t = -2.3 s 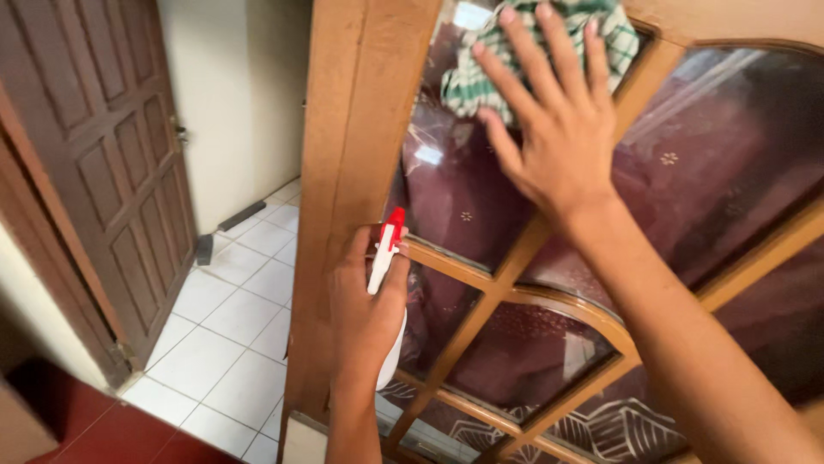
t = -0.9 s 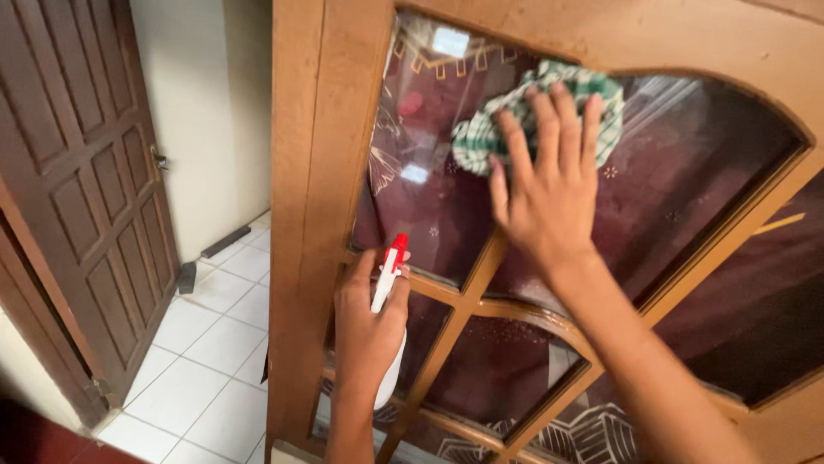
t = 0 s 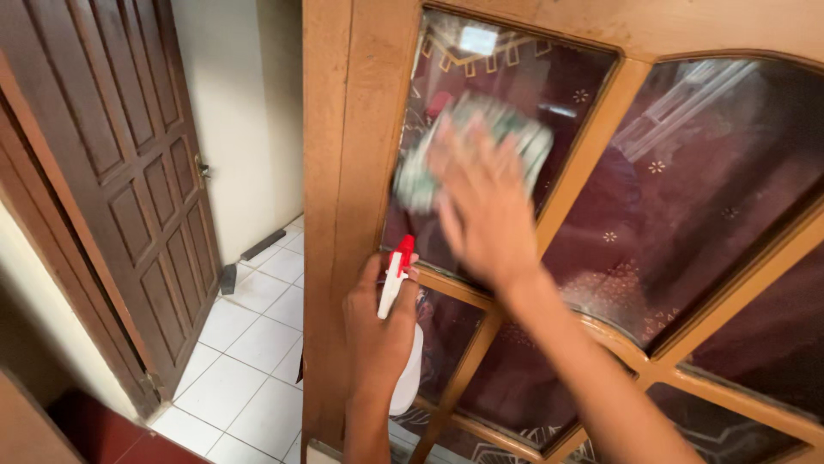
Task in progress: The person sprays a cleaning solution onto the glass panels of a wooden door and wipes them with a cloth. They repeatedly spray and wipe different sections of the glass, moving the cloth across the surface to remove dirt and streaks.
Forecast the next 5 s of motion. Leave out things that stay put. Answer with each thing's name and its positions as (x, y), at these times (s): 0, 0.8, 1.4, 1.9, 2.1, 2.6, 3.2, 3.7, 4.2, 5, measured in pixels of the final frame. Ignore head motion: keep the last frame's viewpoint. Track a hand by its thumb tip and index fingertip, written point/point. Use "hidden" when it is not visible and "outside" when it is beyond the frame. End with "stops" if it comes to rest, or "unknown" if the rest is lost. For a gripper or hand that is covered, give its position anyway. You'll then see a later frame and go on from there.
green and white checkered cloth: (474, 148) (458, 111) (456, 99) (460, 131) (467, 74) (491, 142) (549, 174) (519, 263) (532, 79) (432, 206)
white spray bottle with red nozzle: (399, 329) (381, 321) (383, 321) (377, 316) (380, 319) (380, 323) (421, 325) (439, 336) (404, 323) (380, 323)
left hand: (412, 265)/(411, 259) (392, 260)/(391, 256) (395, 257)/(393, 252) (390, 262)/(388, 253) (392, 262)/(389, 258) (393, 263)/(389, 254) (440, 272)/(433, 268) (462, 280)/(456, 273) (419, 261)/(417, 255) (392, 258)/(386, 250)
right hand: (445, 199)/(432, 147) (425, 162)/(421, 113) (423, 150)/(412, 93) (451, 183)/(425, 147) (442, 133)/(425, 87) (478, 193)/(447, 156) (540, 222)/(511, 181) (511, 304)/(490, 262) (487, 131)/(493, 59) (429, 248)/(406, 214)

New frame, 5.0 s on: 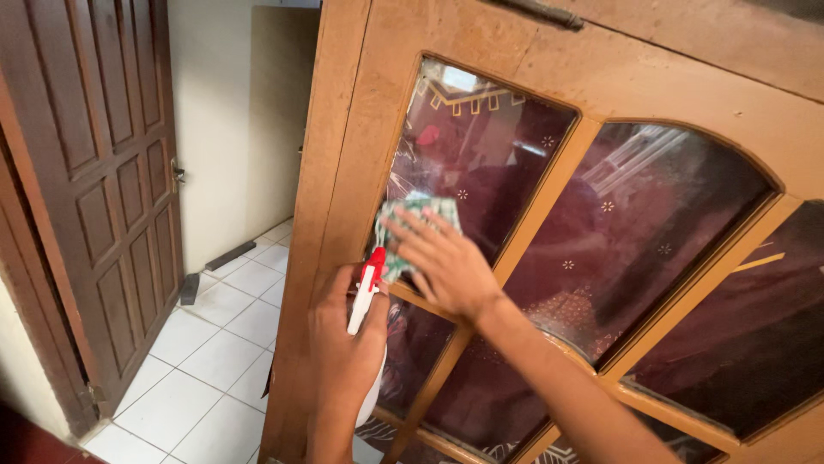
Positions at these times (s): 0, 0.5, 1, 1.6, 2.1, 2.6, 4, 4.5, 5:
green and white checkered cloth: (417, 232) (524, 142) (478, 119) (417, 230) (460, 171) (572, 263) (699, 180) (628, 235) (669, 185)
white spray bottle with red nozzle: (366, 338) (382, 338) (379, 332) (368, 338) (385, 335) (453, 349) (516, 370) stops
left hand: (380, 278)/(375, 270) (399, 284)/(394, 283) (398, 281)/(392, 275) (383, 281)/(381, 278) (403, 280)/(394, 275) (483, 300)/(478, 290) (531, 331)/(536, 313) (530, 328)/(534, 308) (533, 334)/(539, 311)
right hand: (412, 271)/(392, 238) (498, 181)/(499, 133) (450, 164)/(458, 115) (399, 266)/(394, 235) (440, 222)/(437, 173) (563, 297)/(548, 262) (648, 201)/(697, 156) (597, 273)/(612, 228) (626, 232)/(654, 175)

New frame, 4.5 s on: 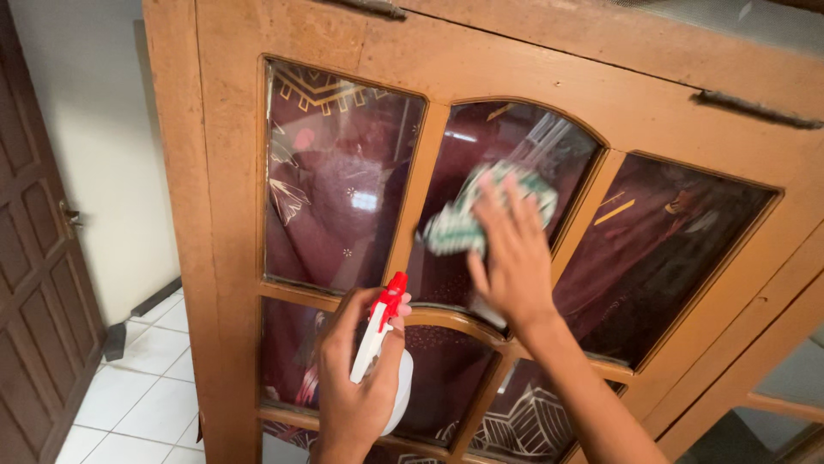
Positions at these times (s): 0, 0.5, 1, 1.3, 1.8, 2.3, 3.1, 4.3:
green and white checkered cloth: (492, 209) (516, 156) (507, 241) (488, 156) (450, 237) (440, 273) (522, 359) (499, 328)
white spray bottle with red nozzle: (384, 361) (389, 361) (394, 365) (393, 364) (390, 362) (390, 365) (463, 397) (479, 404)
left hand: (396, 318)/(400, 298) (401, 323)/(407, 299) (408, 326)/(413, 301) (404, 324)/(408, 302) (400, 324)/(400, 302) (404, 327)/(407, 307) (497, 362)/(492, 340) (502, 355)/(493, 327)
right hand: (473, 249)/(476, 205) (490, 206)/(502, 149) (471, 267)/(495, 231) (446, 199)/(475, 146) (428, 267)/(433, 222) (416, 313)/(412, 263) (554, 341)/(529, 337) (482, 438)/(530, 333)

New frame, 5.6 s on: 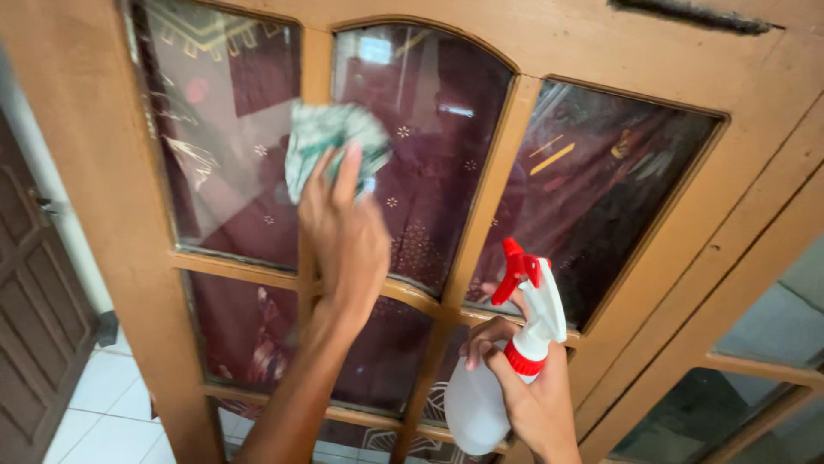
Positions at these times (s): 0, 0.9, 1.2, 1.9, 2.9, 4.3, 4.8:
green and white checkered cloth: (335, 152) (430, 152) (426, 152) (423, 234) (421, 278) (390, 111) (379, 104)
white spray bottle with red nozzle: (505, 363) (509, 363) (488, 362) (494, 352) (492, 357) (499, 351) (499, 354)
left hand: (365, 195)/(340, 148) (452, 212)/(467, 159) (446, 210)/(462, 174) (438, 292)/(464, 224) (434, 332)/(460, 280) (420, 167)/(428, 82) (413, 161)/(409, 80)
right hand: (486, 348)/(496, 286) (484, 328)/(496, 282) (467, 332)/(483, 291) (480, 330)/(487, 315) (474, 336)/(472, 332) (479, 320)/(489, 297) (477, 323)/(481, 326)

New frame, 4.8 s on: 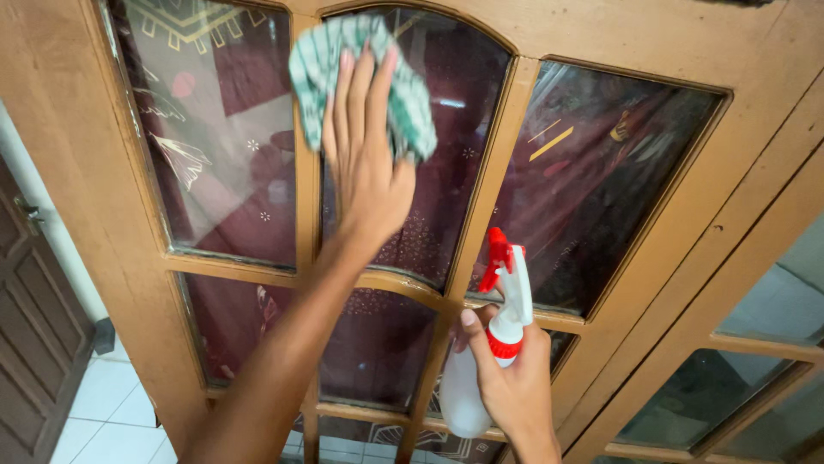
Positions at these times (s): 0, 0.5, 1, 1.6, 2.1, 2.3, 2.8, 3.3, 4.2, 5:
green and white checkered cloth: (360, 88) (366, 107) (444, 173) (485, 120) (495, 131) (491, 142) (465, 150) (440, 254) (411, 182) (438, 102)
white spray bottle with red nozzle: (489, 345) (502, 345) (516, 340) (528, 340) (533, 337) (537, 336) (521, 339) (523, 341) (491, 347) (511, 342)
left hand: (398, 149)/(391, 61) (408, 160)/(390, 78) (456, 232)/(484, 162) (498, 174)/(540, 106) (502, 177)/(554, 107) (507, 190)/(535, 126) (486, 201)/(502, 128) (440, 291)/(479, 239) (408, 224)/(451, 158) (451, 140)/(461, 64)
right hand: (466, 314)/(470, 317) (482, 313)/(505, 277) (496, 307)/(516, 274) (512, 303)/(536, 270) (516, 302)/(535, 269) (524, 298)/(544, 274) (505, 297)/(523, 277) (507, 300)/(517, 286) (470, 311)/(481, 288) (490, 304)/(509, 269)

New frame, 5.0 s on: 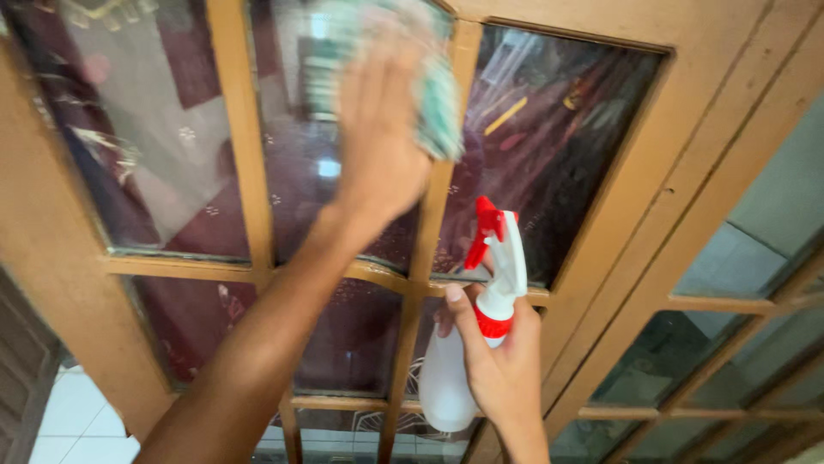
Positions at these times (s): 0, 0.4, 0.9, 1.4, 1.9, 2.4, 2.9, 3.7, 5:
green and white checkered cloth: (384, 75) (376, 112) (378, 222) (400, 242) (369, 254) (418, 277) (433, 308) (412, 294) (415, 322)
white spray bottle with red nozzle: (474, 329) (452, 332) (452, 334) (479, 330) (493, 330) (503, 347) (533, 351) (525, 351) (493, 356)
left hand: (402, 118)/(405, 30) (402, 174)/(416, 90) (394, 275)/(413, 194) (426, 290)/(440, 216) (394, 280)/(389, 221) (411, 260)/(434, 246) (390, 291)/(407, 257) (398, 278)/(401, 249) (430, 278)/(435, 285)
right hand: (450, 291)/(470, 253) (424, 300)/(444, 253) (427, 301)/(447, 258) (460, 306)/(477, 268) (484, 308)/(478, 272) (503, 331)/(475, 275) (552, 333)/(502, 306) (535, 326)/(488, 276) (502, 354)/(471, 311)

